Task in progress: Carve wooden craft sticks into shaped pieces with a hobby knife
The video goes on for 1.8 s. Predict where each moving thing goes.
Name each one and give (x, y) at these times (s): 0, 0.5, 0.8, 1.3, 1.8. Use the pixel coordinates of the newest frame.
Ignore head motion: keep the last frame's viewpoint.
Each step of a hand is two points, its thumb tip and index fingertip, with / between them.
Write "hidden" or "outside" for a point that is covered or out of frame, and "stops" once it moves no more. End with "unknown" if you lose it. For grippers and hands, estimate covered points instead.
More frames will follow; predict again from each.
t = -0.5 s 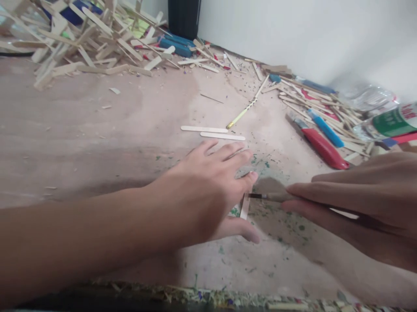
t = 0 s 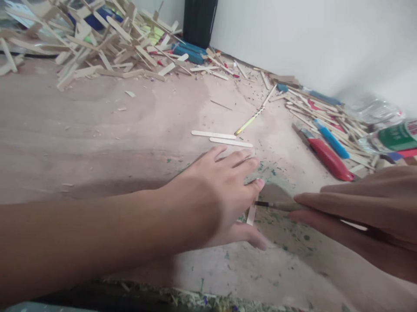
hobby knife: hidden (293, 205) (297, 210) (292, 214) hidden

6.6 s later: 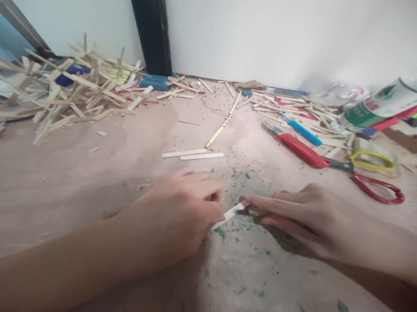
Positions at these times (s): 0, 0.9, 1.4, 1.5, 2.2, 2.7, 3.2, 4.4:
wooden craft stick: (228, 215) (240, 218) stops
left hand: (217, 208)/(212, 228) (212, 209)/(216, 224) (221, 212)/(209, 235) (221, 213)/(209, 236) (215, 218)/(211, 230) (216, 215)/(212, 230) (213, 218)/(211, 229) (217, 214)/(212, 228)
right hand: (264, 215)/(242, 205) (270, 216)/(248, 216) (266, 222)/(245, 214) (264, 221)/(245, 212) (266, 222)/(246, 216) (265, 216)/(242, 216) (265, 220)/(245, 214) (267, 224)/(249, 219)

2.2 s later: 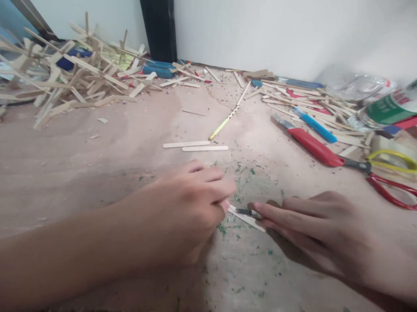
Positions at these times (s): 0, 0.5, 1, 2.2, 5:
left hand: (216, 213)/(211, 226) (218, 210)/(212, 226) (214, 214)/(211, 225) (218, 210)/(212, 224) (219, 208)/(221, 217)
right hand: (271, 221)/(249, 213) (271, 215)/(245, 213) (270, 219)/(248, 211) (273, 224)/(252, 217) (272, 218)/(255, 221)

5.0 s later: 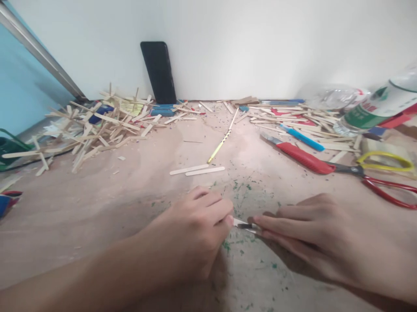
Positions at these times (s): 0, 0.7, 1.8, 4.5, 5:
left hand: (220, 225)/(224, 233) (221, 220)/(235, 232) (238, 251)/(250, 207) (238, 223)/(236, 225) (241, 218)/(239, 228)
right hand: (266, 228)/(255, 235) (274, 222)/(263, 225) (273, 223)/(259, 234) unknown

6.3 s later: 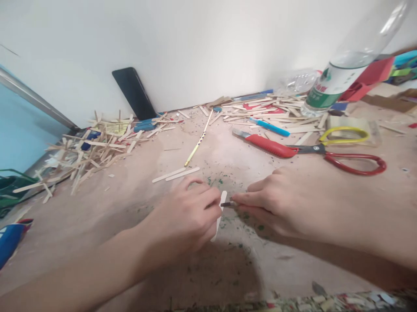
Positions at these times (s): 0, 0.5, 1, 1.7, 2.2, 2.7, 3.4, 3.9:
hobby knife: (238, 205) (239, 205) (238, 203) (235, 209) (230, 208) stops
left hand: (219, 207)/(213, 221) (211, 192)/(208, 204) (219, 227)/(212, 234) (197, 222)/(202, 233) (196, 223)/(203, 232) (195, 224)/(200, 235) stops
right hand: (249, 203)/(251, 209) (247, 201)/(258, 213) (243, 203)/(237, 208) (244, 211)/(227, 210) (238, 208)/(222, 211) (232, 214)/(223, 219) (231, 213)/(221, 215) (233, 211)/(219, 210)

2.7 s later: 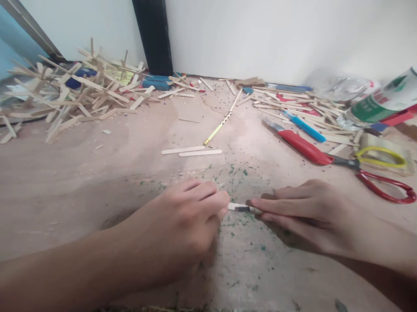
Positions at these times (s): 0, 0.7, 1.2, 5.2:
wooden craft stick: (238, 207) (238, 207) (238, 206) (236, 218)
left hand: (214, 216)/(214, 228) (214, 216)/(215, 228) (213, 218)/(215, 230) (200, 211)/(209, 224)
right hand: (265, 215)/(246, 217) (264, 213)/(245, 212) (266, 211)/(243, 206) unknown

